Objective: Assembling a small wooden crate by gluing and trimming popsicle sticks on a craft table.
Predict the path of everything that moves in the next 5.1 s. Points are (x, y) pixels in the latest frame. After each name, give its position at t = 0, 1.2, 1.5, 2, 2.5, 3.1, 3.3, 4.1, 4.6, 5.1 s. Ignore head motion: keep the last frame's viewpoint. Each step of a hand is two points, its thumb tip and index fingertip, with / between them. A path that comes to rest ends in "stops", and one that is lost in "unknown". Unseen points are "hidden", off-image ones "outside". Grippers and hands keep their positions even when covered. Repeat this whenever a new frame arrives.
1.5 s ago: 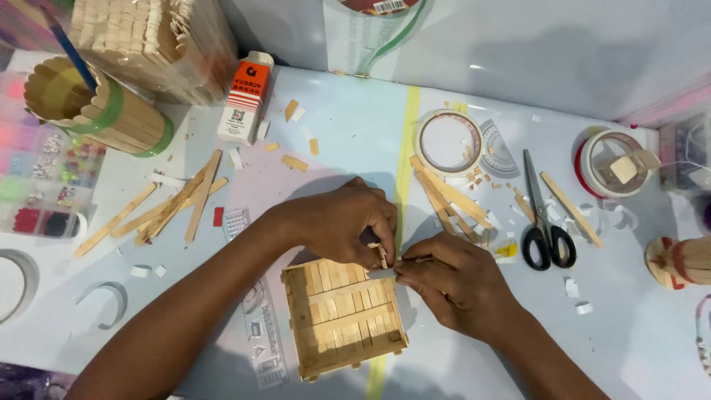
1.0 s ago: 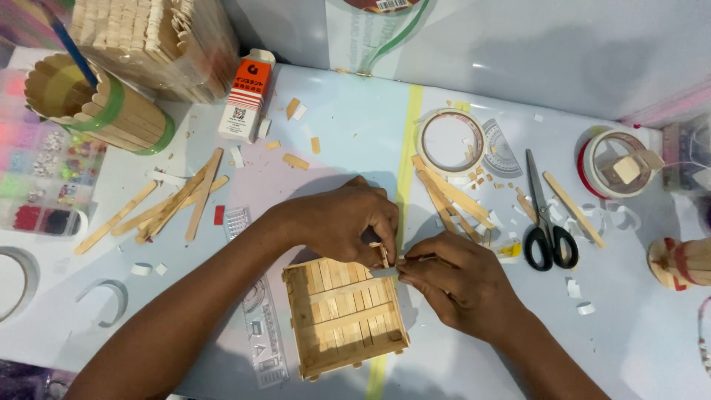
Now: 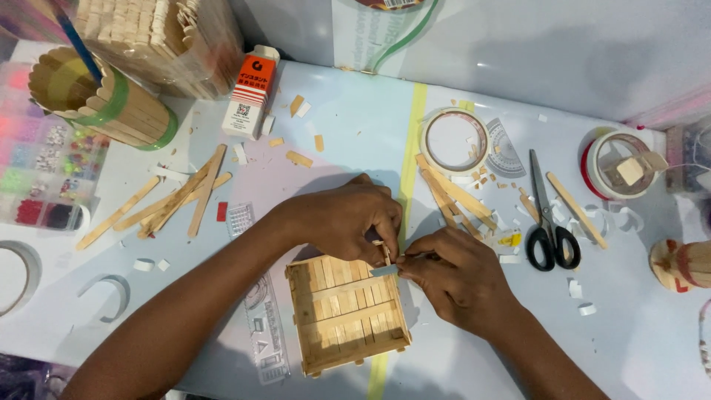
right hand: (402, 268)/(401, 267) (399, 271)/(402, 265) (399, 276)/(402, 266) (398, 271)/(399, 264) (399, 270)/(391, 259) (400, 267)/(394, 260) (399, 267)/(394, 258) (396, 270)/(394, 261) (397, 271)/(394, 262) (396, 282)/(392, 256)

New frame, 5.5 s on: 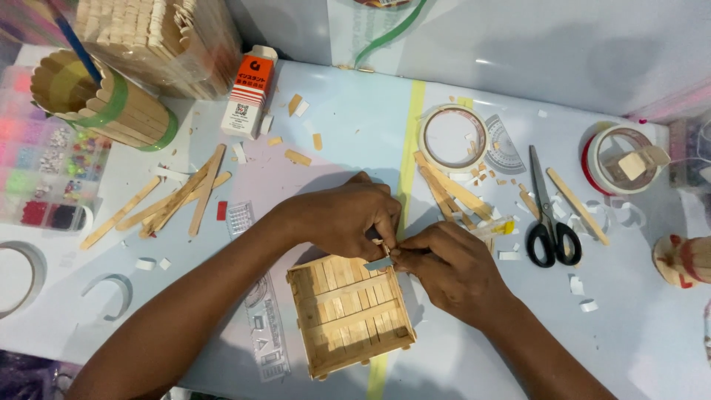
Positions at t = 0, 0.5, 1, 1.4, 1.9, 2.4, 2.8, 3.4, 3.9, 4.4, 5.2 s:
popsicle stick crate: (350, 311) (353, 314) (361, 321) (381, 318) (396, 331) (418, 310) (423, 307) (431, 296) (434, 295) (436, 297) (426, 312)
clear and yellow utility knife: (441, 247) (466, 255) (484, 262) (481, 293) (490, 299) (492, 280) (498, 269) (545, 276) (564, 277) (565, 263) (543, 235)
left hand: (382, 260)/(398, 255) (380, 274)/(405, 253) (383, 255)/(388, 264) (380, 246)/(380, 258) (373, 186)/(366, 212) (384, 224)/(415, 223) (357, 348)/(415, 179) (395, 352)/(402, 169) (396, 341)/(399, 166) (379, 324)/(396, 166) (344, 322)/(408, 172)
right hand: (394, 277)/(390, 253) (434, 246)/(428, 235) (454, 245)/(448, 249) (411, 289)/(431, 281) (429, 291)/(444, 299) (438, 271)/(443, 274) (446, 255)/(453, 263) (448, 249)/(455, 253) (482, 226)/(478, 250) (476, 219)/(474, 220) (479, 222)/(471, 225)

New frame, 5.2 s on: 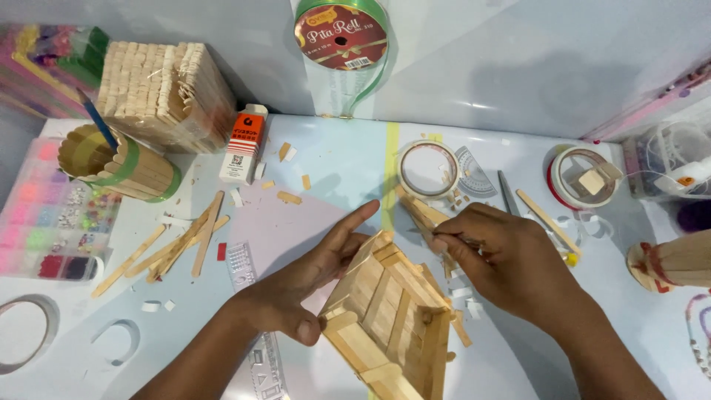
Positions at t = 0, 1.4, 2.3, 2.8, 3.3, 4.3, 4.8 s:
popsicle stick crate: (389, 322) (390, 318) (379, 327) (404, 310) (408, 296) (414, 291) (415, 291)
clear and yellow utility knife: (500, 249) (515, 261) (482, 255) (484, 245) (472, 300) (408, 343) (407, 344)
left hand: (309, 330)/(374, 204) (320, 324)/(369, 201) (287, 323)/(387, 224) (351, 375)/(382, 225) (372, 366)/(372, 214) (363, 270)/(371, 261) (363, 270)/(370, 262)
right hand: (444, 242)/(438, 245) (444, 237)/(441, 250) (433, 252)/(421, 240) (461, 230)/(449, 213) (434, 251)/(430, 263) (388, 286)/(398, 299) (382, 285)/(397, 301)

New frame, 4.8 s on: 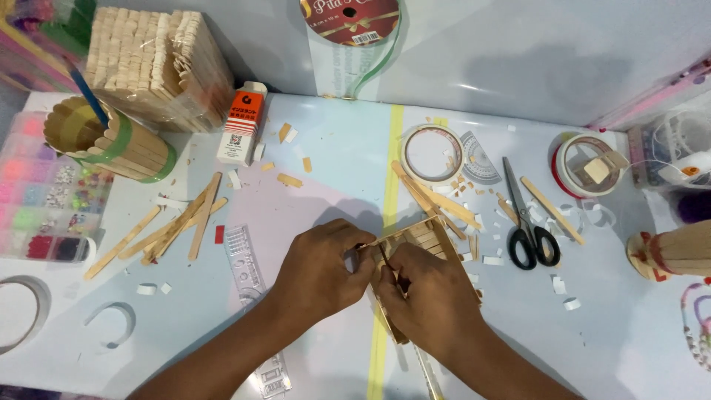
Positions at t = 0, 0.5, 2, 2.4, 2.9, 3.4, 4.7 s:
popsicle stick crate: (420, 276) (420, 276) (410, 282) (410, 284) (405, 283) (405, 283) (410, 290)
clear and yellow utility knife: (411, 328) (409, 328) (440, 330) (459, 311) (439, 274) (438, 275) (440, 242)
left hand: (367, 254)/(374, 246) (365, 254)/(373, 248) (369, 257)/(381, 232) (368, 249)/(379, 231) (362, 276)/(376, 222) (360, 277)/(375, 221) (375, 258)/(377, 246)
right hand: (387, 269)/(402, 286) (378, 269)/(397, 283) (413, 278)/(421, 284) (420, 257)/(422, 266) (392, 258)/(400, 257) (390, 258)/(402, 270) (386, 250)/(391, 251)

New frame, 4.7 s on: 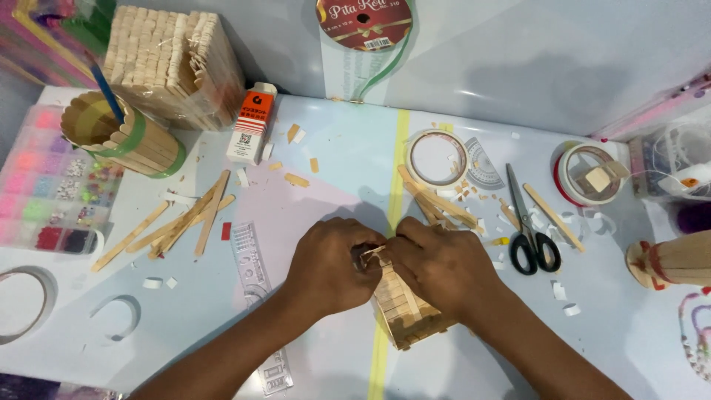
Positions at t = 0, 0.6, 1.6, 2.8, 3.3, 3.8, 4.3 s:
clear and yellow utility knife: (444, 244) (446, 261) (444, 263) (452, 267) (485, 255) (438, 304) (424, 306)
left hand: (380, 258)/(382, 246) (371, 298)/(385, 229) (379, 287)/(384, 228) (380, 281)/(380, 226) (385, 251)/(391, 229) (385, 238)/(391, 244) (376, 251)/(375, 229)
right hand: (390, 251)/(395, 252) (392, 260)/(394, 258) (392, 256)/(404, 266) (403, 253)/(406, 264) (427, 226)/(444, 224) (410, 244)/(404, 257) (398, 253)/(398, 264)

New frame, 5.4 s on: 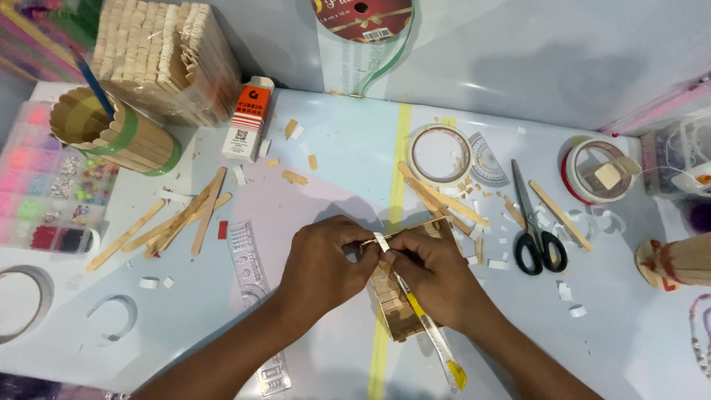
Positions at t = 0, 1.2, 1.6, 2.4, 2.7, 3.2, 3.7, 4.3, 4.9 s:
popsicle stick crate: (413, 279) (410, 283) (415, 289) (415, 283) (408, 285) (422, 287) (441, 305) (439, 307) (378, 297)
clear and yellow utility knife: (419, 310) (423, 310) (435, 306) (478, 287) (490, 294) (542, 274) (530, 272) (527, 272) (479, 255)
left hand: (374, 248)/(379, 240) (380, 251)/(379, 238) (380, 251)/(382, 251) (387, 253)/(380, 229) (378, 239)/(380, 234) (381, 253)/(380, 248) (389, 261)/(389, 259) (390, 262)/(388, 258) (393, 242)/(408, 213)
right hand: (388, 254)/(387, 272) (394, 250)/(396, 268) (401, 246)/(405, 266) (458, 222)/(439, 230) (461, 234)/(441, 239) (521, 200)/(498, 202) (510, 207)/(486, 207) (504, 208)/(483, 208) (494, 196)/(477, 197)

